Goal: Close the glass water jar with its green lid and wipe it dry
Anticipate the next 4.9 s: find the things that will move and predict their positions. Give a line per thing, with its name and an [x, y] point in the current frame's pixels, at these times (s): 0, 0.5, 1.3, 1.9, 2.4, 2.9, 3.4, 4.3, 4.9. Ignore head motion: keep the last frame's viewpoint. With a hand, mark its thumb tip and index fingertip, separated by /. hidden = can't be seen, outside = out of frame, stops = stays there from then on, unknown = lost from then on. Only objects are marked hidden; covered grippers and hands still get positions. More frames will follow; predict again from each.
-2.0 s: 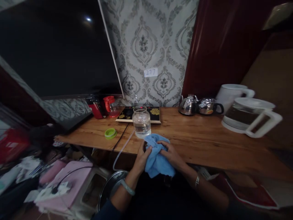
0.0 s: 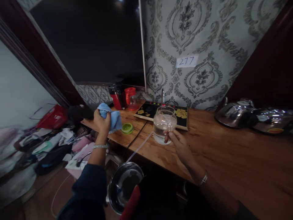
clear glass water jar: [164, 125] [165, 124] [186, 136] [199, 140] stops
green round lid: [127, 128] [127, 128] [127, 128] [127, 128] [129, 126] [131, 126] [142, 128] [239, 142] [214, 111]
right hand: [169, 131]/[164, 133] [171, 128]/[168, 136] [207, 133]/[206, 142] [231, 137]/[223, 143] [218, 149]/[215, 150] [215, 150]/[212, 151] [230, 151]/[225, 153] [204, 148]/[221, 121] [195, 116]/[191, 102]

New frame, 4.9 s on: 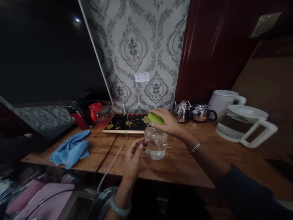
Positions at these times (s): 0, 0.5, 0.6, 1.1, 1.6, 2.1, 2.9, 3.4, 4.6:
left hand: [143, 143]/[145, 139] [143, 139]/[142, 132] [142, 131]/[139, 123] [149, 119]/[149, 114] [148, 120]/[151, 115] [147, 121]/[150, 116] [150, 120]/[149, 116] [150, 120]/[150, 116] [151, 122]/[150, 116]
right hand: [150, 123]/[146, 112] [149, 128]/[145, 116] [149, 129]/[145, 115] [150, 128]/[146, 116] [147, 128]/[147, 116] [146, 126]/[145, 120] [148, 131]/[147, 119] [148, 131]/[147, 119] [153, 134]/[150, 120]

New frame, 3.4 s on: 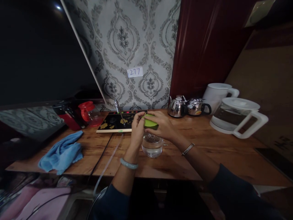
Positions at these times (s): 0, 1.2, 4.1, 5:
blue cloth: [62, 153] [62, 153] hidden [148, 157]
right hand: [143, 130]/[142, 118] [148, 133]/[144, 118] [167, 148]/[163, 138] [166, 151]/[162, 147]

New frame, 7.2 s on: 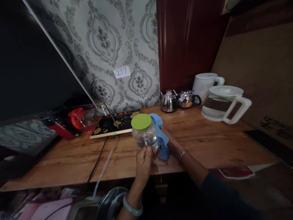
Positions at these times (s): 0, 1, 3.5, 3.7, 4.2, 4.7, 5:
clear glass water jar: [145, 137] [144, 137] [163, 116] [160, 112] [153, 103] [151, 101] [151, 100]
green round lid: [141, 122] [142, 122] [163, 102] [159, 98] [153, 91] [151, 89] [151, 88]
blue cloth: [160, 136] [130, 166] [165, 148] [159, 155] [153, 159] [151, 157] [151, 156]
left hand: [151, 146]/[155, 156] [125, 159]/[122, 155] [162, 134]/[157, 130] [156, 141]/[153, 138] [146, 149]/[145, 149] stops
right hand: [153, 128]/[152, 129] [152, 168]/[145, 152] [168, 120]/[167, 127] [162, 114]/[162, 120] [153, 104]/[154, 109] [152, 100]/[153, 105] [153, 100]/[153, 104]

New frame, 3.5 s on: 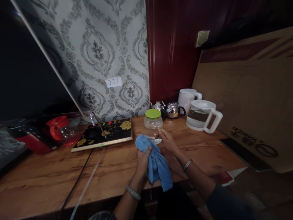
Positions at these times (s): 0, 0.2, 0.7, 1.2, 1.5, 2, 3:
clear glass water jar: [153, 127] [150, 123] [144, 113] [142, 111] [142, 110] [142, 110] [144, 113]
green round lid: [153, 114] [150, 109] [144, 103] [142, 100] [142, 99] [142, 99] [142, 102]
blue cloth: [155, 160] [149, 168] [143, 173] [141, 171] [141, 170] [141, 170] [136, 179]
left hand: [152, 145]/[148, 141] [146, 152]/[143, 149] [136, 162]/[135, 161] [136, 163]/[134, 162] [136, 163]/[134, 163] [136, 163]/[134, 163] [133, 169]/[131, 162]
right hand: [158, 131]/[157, 137] [153, 124]/[153, 130] [144, 115]/[144, 119] [143, 111]/[144, 115] [144, 110]/[144, 114] [144, 110]/[144, 114] [135, 180]/[131, 161]

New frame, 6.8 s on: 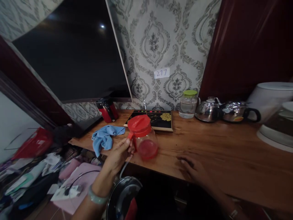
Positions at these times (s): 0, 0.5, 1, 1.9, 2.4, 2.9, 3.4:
glass pitcher with red handle: [145, 141] [158, 140] [159, 139] [158, 143] stops
red pitcher lid: [139, 123] [155, 123] [156, 123] [158, 125] [153, 118] [126, 136] [124, 139]
left hand: [131, 140]/[130, 147] [154, 140]/[154, 146] [159, 144]/[158, 146] [159, 124]/[154, 123] [150, 117]/[148, 117] [124, 135]/[123, 137] [122, 139]/[121, 139]
right hand: [181, 159]/[177, 158] [174, 149]/[168, 147] [165, 127]/[161, 121] [167, 130]/[164, 121] [162, 136]/[163, 122] [172, 144]/[170, 135] [169, 151]/[168, 141]

